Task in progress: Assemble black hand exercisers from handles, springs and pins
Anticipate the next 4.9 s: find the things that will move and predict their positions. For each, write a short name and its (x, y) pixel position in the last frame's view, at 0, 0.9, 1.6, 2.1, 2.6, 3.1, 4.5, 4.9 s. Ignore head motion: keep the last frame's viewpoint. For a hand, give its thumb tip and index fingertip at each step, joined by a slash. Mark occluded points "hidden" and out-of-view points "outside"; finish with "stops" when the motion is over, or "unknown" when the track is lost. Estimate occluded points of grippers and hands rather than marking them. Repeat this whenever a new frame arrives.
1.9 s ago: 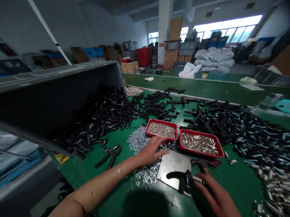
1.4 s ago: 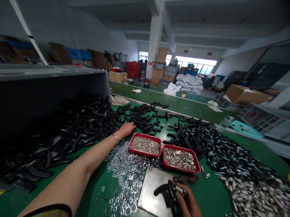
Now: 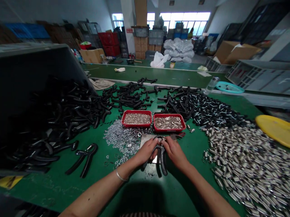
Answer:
black exerciser handle with spring: (162, 158) (161, 160) (152, 152) (152, 152) (152, 152) (152, 151) (155, 152) (155, 151)
curved black handle: (152, 153) (161, 151) (152, 143) (152, 143) (156, 141) stops
wooden-handled claw hammer: (174, 138) (174, 138) (174, 138) (174, 138) (174, 138) (174, 138) (176, 149) (175, 152)
left hand: (158, 138)/(161, 145) (166, 171)/(160, 150) (161, 123)/(160, 124) (158, 121)/(160, 120) (153, 139)/(154, 139) (154, 143)/(152, 144) (155, 154)/(156, 144) (154, 153)/(152, 136)
right hand: (163, 141)/(162, 143) (160, 152)/(158, 152) (163, 123)/(163, 124) (170, 122)/(165, 119) (166, 142)/(166, 144) (164, 140)/(164, 142) (178, 155)/(178, 155) (174, 156)/(175, 161)

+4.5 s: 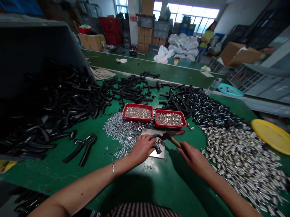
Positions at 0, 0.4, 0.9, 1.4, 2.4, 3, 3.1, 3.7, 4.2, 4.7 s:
black exerciser handle with spring: (156, 145) (156, 145) (153, 143) (151, 140) (150, 141) (149, 140) (149, 140) (149, 140) (150, 143) (150, 145)
curved black handle: (156, 136) (156, 135) (163, 145) (159, 143) (158, 147) (158, 144) (158, 144) (158, 144) (158, 144) (159, 147)
wooden-handled claw hammer: (177, 144) (175, 146) (188, 176) stops
red-handled screwdriver: (180, 133) (180, 133) (181, 131) (189, 129) (166, 126) (186, 135) stops
left hand: (155, 148)/(157, 138) (155, 147)/(154, 130) (154, 144)/(151, 134) (153, 144)/(151, 136) (154, 143)/(152, 135) (134, 110)/(135, 111) (135, 110)/(135, 112) (151, 134)/(152, 135) (153, 136)/(153, 137) (154, 138)/(154, 139)
right hand: (179, 150)/(178, 149) (174, 150)/(175, 155) (180, 131)/(184, 138) (184, 128)/(183, 129) (165, 124)/(163, 127) (181, 126)/(183, 128) (167, 121)/(166, 122) (143, 111)/(142, 112) (161, 128)/(161, 130) (158, 137)/(157, 139)

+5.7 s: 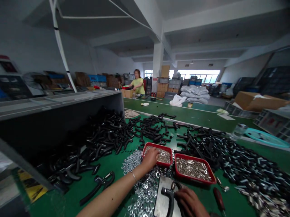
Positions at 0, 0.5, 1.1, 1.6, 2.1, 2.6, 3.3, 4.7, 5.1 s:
black exerciser handle with spring: (170, 198) (170, 198) (170, 198) (170, 198) (170, 198) (170, 198) (174, 203) (114, 178) (111, 180)
curved black handle: (179, 199) (179, 199) (179, 199) (179, 199) (179, 199) (179, 199) (186, 208) (111, 191) (111, 191)
wooden-handled claw hammer: hidden hidden outside (197, 207) (212, 216) outside (197, 193) outside outside
left hand: (157, 155)/(159, 155) (154, 151)/(155, 151) (162, 158)/(161, 158) (162, 174)/(163, 176) (173, 178)/(173, 180) (175, 179)/(174, 181) (175, 204)/(176, 200) (113, 173)/(113, 171) unknown

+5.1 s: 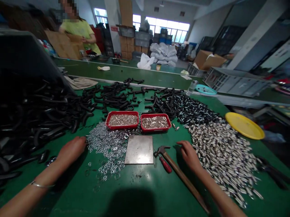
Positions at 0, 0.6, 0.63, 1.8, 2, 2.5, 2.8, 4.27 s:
black exerciser handle with spring: (67, 160) (60, 165) stops
steel coil spring: hidden (165, 138) (162, 140) (151, 142) (152, 143) (157, 146) (150, 146) (134, 139)
black T-shaped handle: hidden hidden hidden hidden hidden (85, 117) (136, 147) (138, 146)
right hand: (181, 147)/(176, 143) (166, 139)/(166, 138) (163, 141)/(163, 140) (149, 144)/(149, 141) (155, 144)/(154, 142) (156, 147)/(157, 146) (150, 146)/(152, 145) (142, 144)/(140, 146)

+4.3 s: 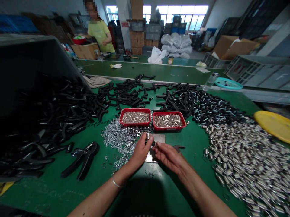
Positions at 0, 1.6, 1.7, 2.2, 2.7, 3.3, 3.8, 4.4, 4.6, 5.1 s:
steel coil spring: (148, 137) (151, 132) (150, 133) (149, 134) (150, 135) (151, 138) (149, 136) (148, 139) (157, 140) (160, 140)
black T-shaped handle: (152, 145) (155, 141) (155, 143) (154, 144) (153, 145) (153, 150) (153, 148) (153, 148) (156, 154) (152, 144)
adjusting screw with black knob: (156, 146) hidden hidden hidden (157, 145) (158, 147) (159, 147) (158, 148) (158, 153) (156, 150)
left hand: (152, 138)/(151, 140) (155, 133)/(156, 136) (155, 135)/(156, 138) (155, 135)/(155, 137) (151, 137)/(152, 137) (152, 140)/(152, 141) (151, 139)/(152, 142) (152, 142)/(153, 142) (157, 144)/(158, 144) (161, 122)/(161, 124)

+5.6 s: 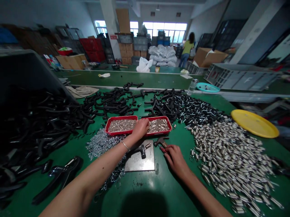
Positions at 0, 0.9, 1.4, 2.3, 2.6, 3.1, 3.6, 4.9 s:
wooden-handled claw hammer: (166, 147) (163, 154) (151, 151) (168, 164) stops
steel coil spring: (148, 146) (148, 144) (145, 145) (151, 146) (150, 148) (148, 144) (147, 146) (142, 149)
black T-shaped handle: (140, 150) (143, 151) (142, 151) (144, 163) (143, 165) (143, 163) (147, 169) (141, 161)
curved black handle: hidden hidden hidden hidden hidden (127, 153) (136, 165) (132, 157)
left hand: (148, 124)/(149, 124) (143, 144)/(142, 146) (145, 156)/(140, 137) (92, 120)/(99, 117) (104, 117)/(109, 117) (128, 135)/(128, 138) (143, 146)/(143, 151) (146, 125)/(145, 127)
right hand: (167, 152)/(165, 150) (171, 161)/(170, 160) (162, 156)/(163, 161) (146, 149)/(145, 148) (146, 148)/(145, 149) (143, 146)/(145, 152) (145, 149)/(148, 154) (150, 124)/(150, 126)

